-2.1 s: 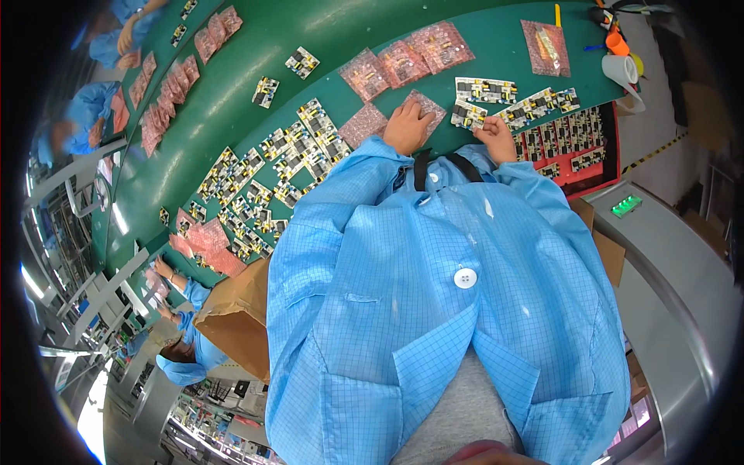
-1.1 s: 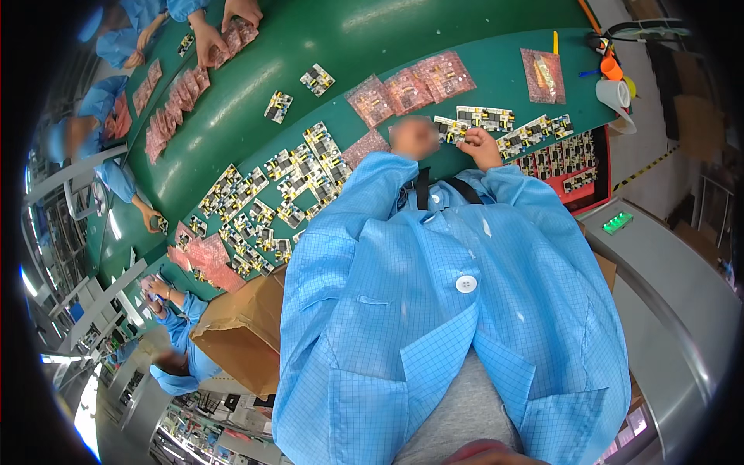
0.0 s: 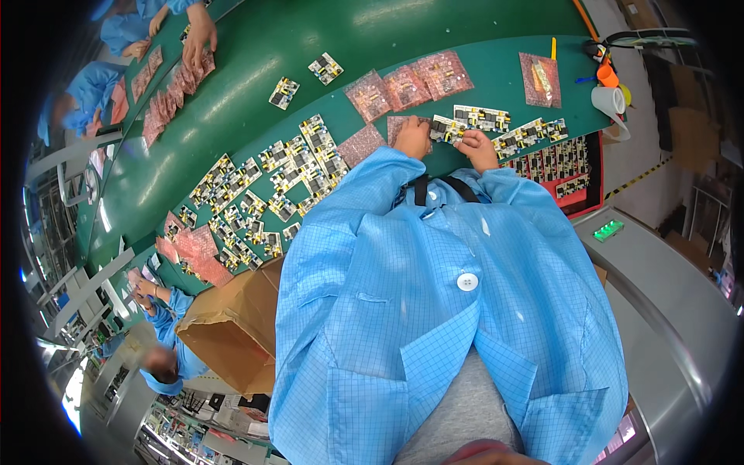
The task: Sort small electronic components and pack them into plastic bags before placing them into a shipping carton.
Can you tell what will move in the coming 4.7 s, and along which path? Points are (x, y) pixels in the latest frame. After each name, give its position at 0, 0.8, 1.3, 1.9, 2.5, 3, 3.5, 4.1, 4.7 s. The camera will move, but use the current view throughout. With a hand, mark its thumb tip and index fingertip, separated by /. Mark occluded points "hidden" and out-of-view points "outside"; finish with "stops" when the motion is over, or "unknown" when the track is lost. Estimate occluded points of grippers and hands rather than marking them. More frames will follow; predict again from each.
pink bubble bag: (408, 133) (407, 132) (417, 138) (420, 132) (420, 141) (415, 149) (436, 130) (494, 65) hidden
small circuit board: (448, 130) (441, 140) (443, 135) (434, 131) (428, 143) (419, 148) (436, 129) (494, 65) hidden
left hand: (425, 136)/(426, 130) (423, 135)/(420, 134) (427, 144)/(426, 140) (427, 136)/(426, 132) (434, 144)/(431, 142) (403, 139)/(399, 133) (427, 135)/(433, 126) (421, 146)/(445, 158) (535, 68)/(484, 121)
right hand: (456, 145)/(462, 135) (452, 152)/(456, 140) (453, 145)/(455, 135) (442, 141)/(447, 131) (440, 149)/(440, 138) (437, 154)/(433, 143) (444, 130)/(441, 125) (491, 56)/(492, 57) (395, 51)/(401, 35)

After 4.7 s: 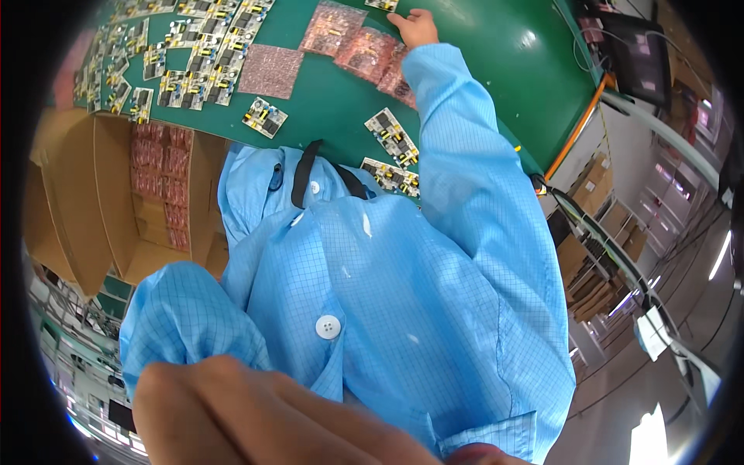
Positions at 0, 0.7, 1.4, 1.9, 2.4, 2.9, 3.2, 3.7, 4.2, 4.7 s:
pink bubble bag: (270, 71) (270, 71) (270, 71) (270, 71) (270, 71) (270, 71) (312, 55) (321, 63) (343, 71) (351, 78)
small circuit board: (381, 3) outside (363, 101) (365, 119) (371, 123) (381, 120) (388, 123) (417, 130) (434, 146) (423, 150)
left hand: (608, 254)/(503, 208) (647, 106)/(524, 204) (572, 407)/(497, 336) outside/(441, 414) outside/(433, 448) (312, 85)/(318, 63) (329, 80)/(330, 69) (338, 78)/(336, 74) (354, 87)/(353, 82) (359, 97)/(358, 92)
right hand: (443, 33)/(462, 33) (414, 12)/(430, 7) (336, 129)/(356, 94) (342, 135)/(361, 101) (344, 138)/(361, 104) (352, 131)/(369, 106) (363, 129)/(377, 115) (371, 119)/(383, 108) (377, 119)/(395, 107) (376, 124)/(393, 109)

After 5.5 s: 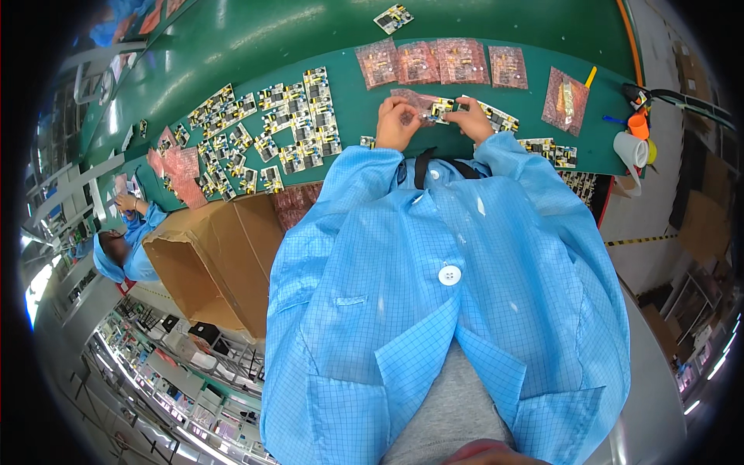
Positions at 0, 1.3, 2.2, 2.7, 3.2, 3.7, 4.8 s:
pink bubble bag: (414, 105) (423, 105) (456, 60) stops
small circuit board: (437, 110) (427, 106) (455, 60) hidden hidden hidden hidden
small circuit board: (393, 19) (393, 19) (393, 19) (410, 16) (385, 77) (395, 124) (394, 136)
small circuit board: (367, 142) (367, 142) (367, 142) (359, 147) (370, 123) (367, 109) (367, 109)
left hand: (416, 119)/(413, 115) (420, 105)/(412, 92) (352, 101)/(358, 99) (388, 154)/(355, 141) (378, 123)/(371, 100) (366, 170)/(342, 151) (189, 172)/(187, 174)
right hand: (442, 118)/(455, 101) (435, 119)/(443, 93) (445, 40)/(446, 51) (423, 30)/(448, 2) (420, 92)/(416, 61) (421, 136)/(421, 100) (423, 152)/(447, 127)

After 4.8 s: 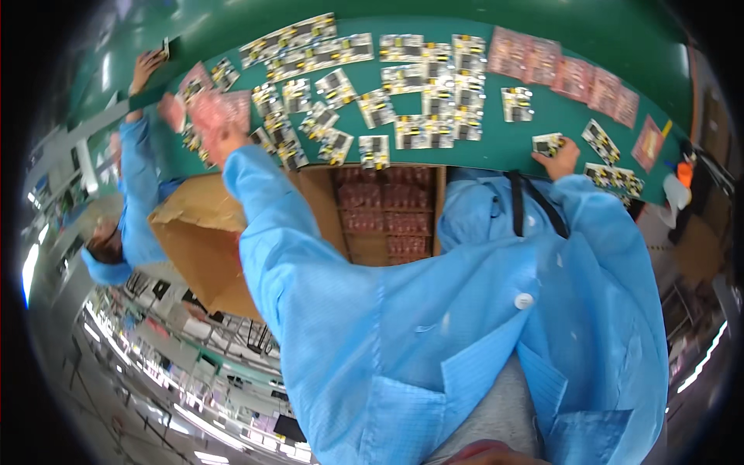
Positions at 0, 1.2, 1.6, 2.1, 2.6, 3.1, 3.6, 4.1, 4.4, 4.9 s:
pink bubble bag: (221, 114) (524, 140) (518, 142) (518, 143) (529, 148) (539, 150) (555, 144) (558, 126) (556, 126) (539, 133)
small circuit board: (548, 144) (553, 142) (552, 142) (542, 142) (543, 135) (537, 136) (544, 135) (556, 124) (551, 123) (531, 129)
left hand: (229, 128)/(225, 131) (526, 141)/(525, 132) (517, 136)/(515, 133) (515, 138)/(513, 135) (521, 144)/(521, 141) (528, 143)/(528, 139) (542, 141)/(543, 136) (556, 132)/(555, 126) (538, 112)/(524, 94) (518, 125)/(515, 114)
right hand: (534, 153)/(561, 136) (549, 146)/(550, 140) (550, 148)/(549, 139) (541, 150)/(541, 137) (543, 146)/(539, 133) (539, 146)/(535, 133) (548, 142)/(546, 119) (556, 130)/(551, 107) (559, 131)/(554, 107) (550, 126)/(543, 101)

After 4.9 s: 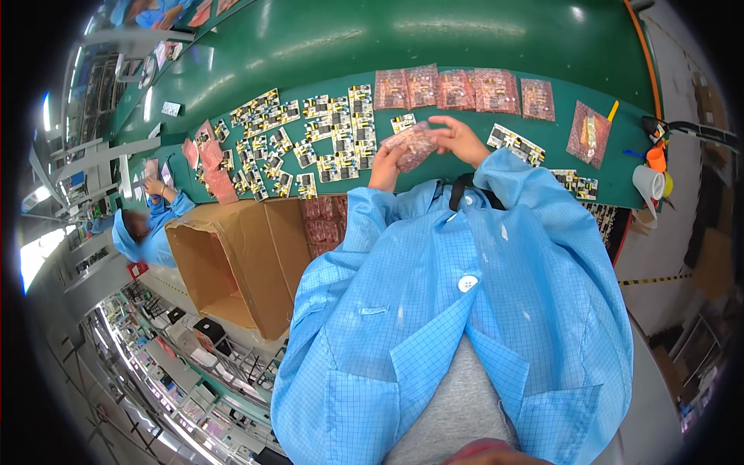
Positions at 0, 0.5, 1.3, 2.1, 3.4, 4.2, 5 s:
pink bubble bag: (412, 145) (378, 138) (399, 127) stops
pink bubble bag: hidden hidden hidden (219, 151) (420, 161) (416, 181) (418, 167)
small circuit board: (412, 145) (380, 139) hidden hidden hidden hidden hidden
small circuit board: (403, 123) (411, 132) (468, 135) (486, 159) (472, 172) (469, 168) (466, 159)
left hand: (404, 146)/(405, 138) (375, 146)/(373, 143) (314, 157)/(311, 154) (226, 148)/(229, 147) (409, 160)/(411, 158) (413, 168)/(403, 169) (428, 173)/(428, 164)
right hand: (434, 140)/(430, 121) (421, 144)/(411, 109) (459, 150)/(477, 122) (475, 165)/(493, 147) (478, 181)/(483, 175) (479, 181)/(483, 172) (473, 171)/(478, 163)

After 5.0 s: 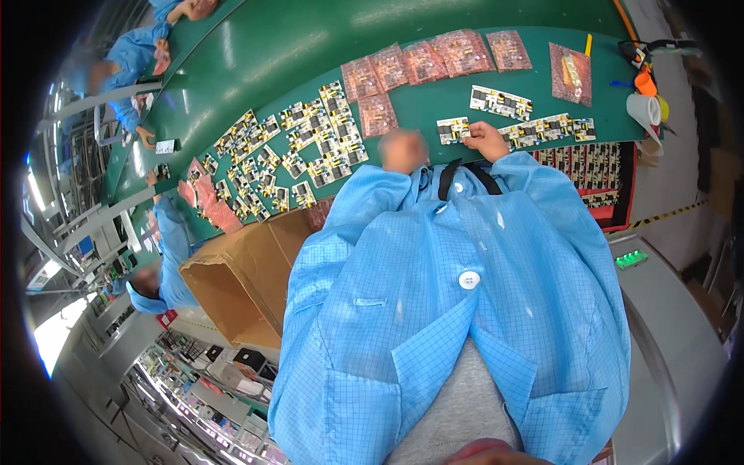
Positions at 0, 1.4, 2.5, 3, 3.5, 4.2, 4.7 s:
pink bubble bag: (407, 150) (407, 149) (412, 141) (416, 138) (415, 138) (407, 137) (417, 137)
small circuit board: (453, 130) (437, 138) (433, 144) (432, 137) (431, 136) (423, 134) (424, 136)
left hand: (419, 153)/(416, 145) (419, 149)/(415, 150) (421, 150)/(418, 147) (425, 145)/(422, 142) (429, 144)/(426, 140) (400, 132)/(383, 123) (410, 133)/(401, 121)
right hand: (463, 140)/(466, 131) (449, 150)/(452, 139) (444, 152)/(447, 143) (442, 147)/(444, 139) (439, 147)/(441, 137) (437, 144)/(439, 136) (441, 142)/(436, 133)

